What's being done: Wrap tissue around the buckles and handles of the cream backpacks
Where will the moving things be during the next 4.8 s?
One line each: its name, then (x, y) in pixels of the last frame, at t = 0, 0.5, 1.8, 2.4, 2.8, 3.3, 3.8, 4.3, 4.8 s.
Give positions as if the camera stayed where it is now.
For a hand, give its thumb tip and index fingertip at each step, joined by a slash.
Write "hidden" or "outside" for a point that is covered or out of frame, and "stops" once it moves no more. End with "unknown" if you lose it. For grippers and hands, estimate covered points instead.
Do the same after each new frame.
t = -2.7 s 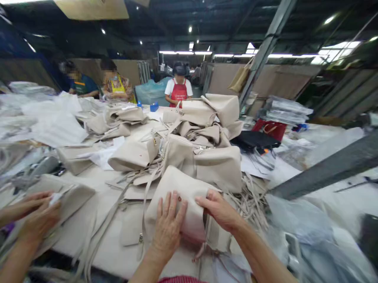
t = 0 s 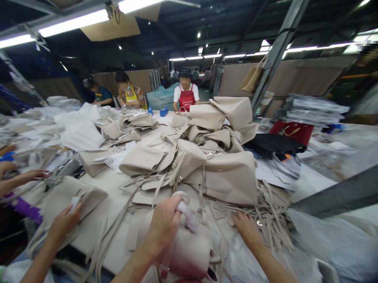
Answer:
cream backpack: (180, 245) (185, 236) (181, 235) (180, 237) (178, 236) (184, 233) stops
cream strap tag with buckle: hidden (215, 218) (192, 242) (193, 241) (192, 231) (190, 236) (189, 240) (189, 235) (195, 233)
left hand: (176, 210)/(180, 214) (185, 209)/(182, 203) (190, 238)/(187, 230) (192, 205)/(182, 211) (192, 197)/(193, 184) (186, 239)/(201, 237) (193, 246)/(191, 239) (192, 239)/(195, 239) (199, 246)/(200, 243)
right hand: (240, 221)/(231, 218) (227, 234)/(218, 220) (186, 239)/(186, 237) (188, 236)/(188, 228) (188, 231)/(189, 231) (190, 235)/(189, 241) (190, 245)/(186, 235) (194, 244)/(195, 232) (192, 246)/(199, 232)

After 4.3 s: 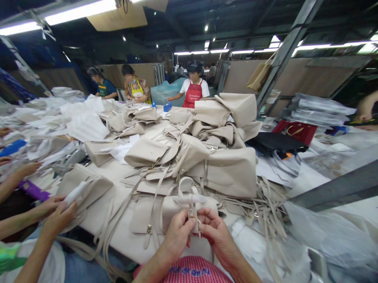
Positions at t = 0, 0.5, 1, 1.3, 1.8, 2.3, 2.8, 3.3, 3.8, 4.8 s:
cream strap tag with buckle: (193, 217) (198, 215) (193, 212) (197, 212) (194, 212) (195, 214) (192, 215) (195, 218) (195, 219) (190, 229)
left hand: (195, 220)/(197, 221) (201, 226)/(202, 223) (200, 219)/(195, 215) (205, 215)/(201, 213) (202, 213)/(197, 210) (202, 216)/(199, 216) (204, 230)/(198, 224) (193, 226)/(191, 218) (195, 229)/(195, 224) (191, 221)/(190, 226)
right hand: (197, 223)/(198, 214) (195, 225)/(201, 215) (200, 221)/(204, 215) (205, 220)/(207, 214) (202, 223)/(203, 220) (202, 219)/(200, 222) (201, 218)/(201, 227) (201, 231)/(204, 239) (201, 231)/(205, 240) (201, 250)/(202, 254)

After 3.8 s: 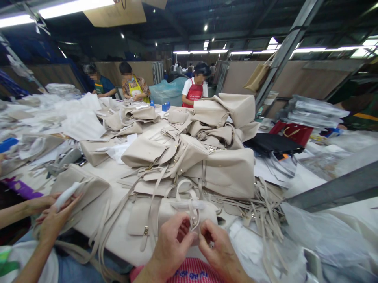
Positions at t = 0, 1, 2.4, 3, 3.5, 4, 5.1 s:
cream backpack: (187, 219) (187, 219) (193, 206) (190, 206) (191, 207) (184, 212) (182, 210)
cream strap tag with buckle: (194, 222) (188, 231) (191, 217) (190, 217) (189, 218) (191, 228) (193, 230)
white tissue sheet: hidden hidden outside (229, 279) (237, 266) (224, 236) hidden
left hand: (194, 232)/(193, 226) (190, 224)/(188, 229) (191, 204)/(189, 202) (191, 204)/(189, 202) (192, 203)/(190, 204) (190, 211)/(194, 208) (191, 210)/(193, 209)
right hand: (199, 234)/(203, 243) (199, 252)/(200, 257) outside outside/(229, 282) (245, 260)/(236, 258) (231, 229)/(225, 223) unknown

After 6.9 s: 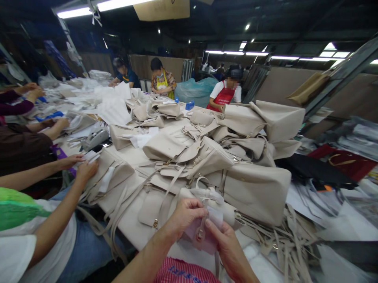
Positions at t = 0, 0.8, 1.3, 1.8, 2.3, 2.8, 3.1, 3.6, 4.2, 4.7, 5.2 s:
cream strap tag with buckle: (200, 233) (201, 233) (201, 234) (202, 232) (202, 234) (202, 236) (202, 237) (202, 238) (202, 233) (202, 240) (201, 251)
white tissue sheet: (206, 226) (201, 226) (202, 227) (202, 226) (203, 227) (203, 228) (202, 229) (203, 230) (202, 231) (202, 231) (199, 249)
left hand: (211, 212)/(205, 216) (191, 233)/(196, 228) (194, 232)/(200, 229) (196, 233)/(198, 233) (190, 233)/(185, 231) (191, 228)/(185, 225) (191, 226)/(187, 226) (191, 231)/(187, 224) (186, 240)/(186, 232) (205, 243)/(200, 232) (201, 260)/(201, 248)
right hand: (207, 219)/(200, 215) (202, 216)/(199, 217) (201, 216)/(198, 217) (202, 215)/(200, 218) stops

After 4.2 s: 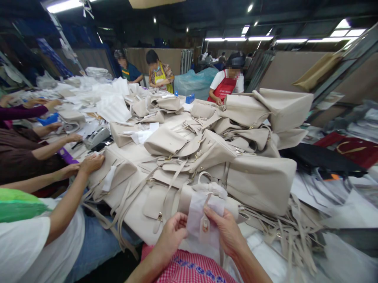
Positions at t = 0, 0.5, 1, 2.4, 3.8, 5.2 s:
cream strap tag with buckle: (205, 225) (205, 232) (204, 242) (210, 236) (226, 225) (208, 211)
white tissue sheet: (204, 223) (204, 223) (202, 240) (212, 235) (235, 224) (208, 237)
left hand: (189, 232)/(189, 224) (208, 235)/(203, 224) (205, 251)/(205, 239) (206, 222)/(215, 223) (233, 217)/(225, 217) (213, 224)/(208, 229)
right hand: (204, 208)/(203, 210) (204, 212)/(202, 213) (203, 211)/(204, 213) (208, 209)/(207, 205) (227, 239)/(230, 226) (216, 266)/(208, 263)

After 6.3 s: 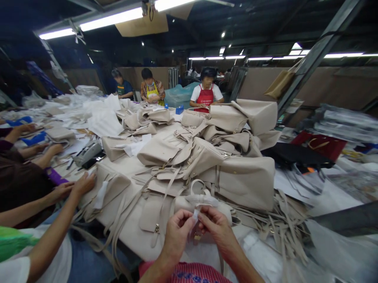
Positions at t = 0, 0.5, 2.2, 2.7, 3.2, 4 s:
cream backpack: (201, 215) (201, 215) (202, 205) (199, 208) stops
white tissue sheet: (196, 221) (199, 221) (199, 207) (200, 213) (198, 213) (194, 217)
left hand: (196, 218)/(196, 222) (201, 219)/(197, 225) (201, 202)/(201, 199) (203, 203)/(200, 209) (199, 207)/(198, 208) (197, 209)/(195, 210)
right hand: (197, 213)/(196, 212) (197, 214)/(195, 220) unknown

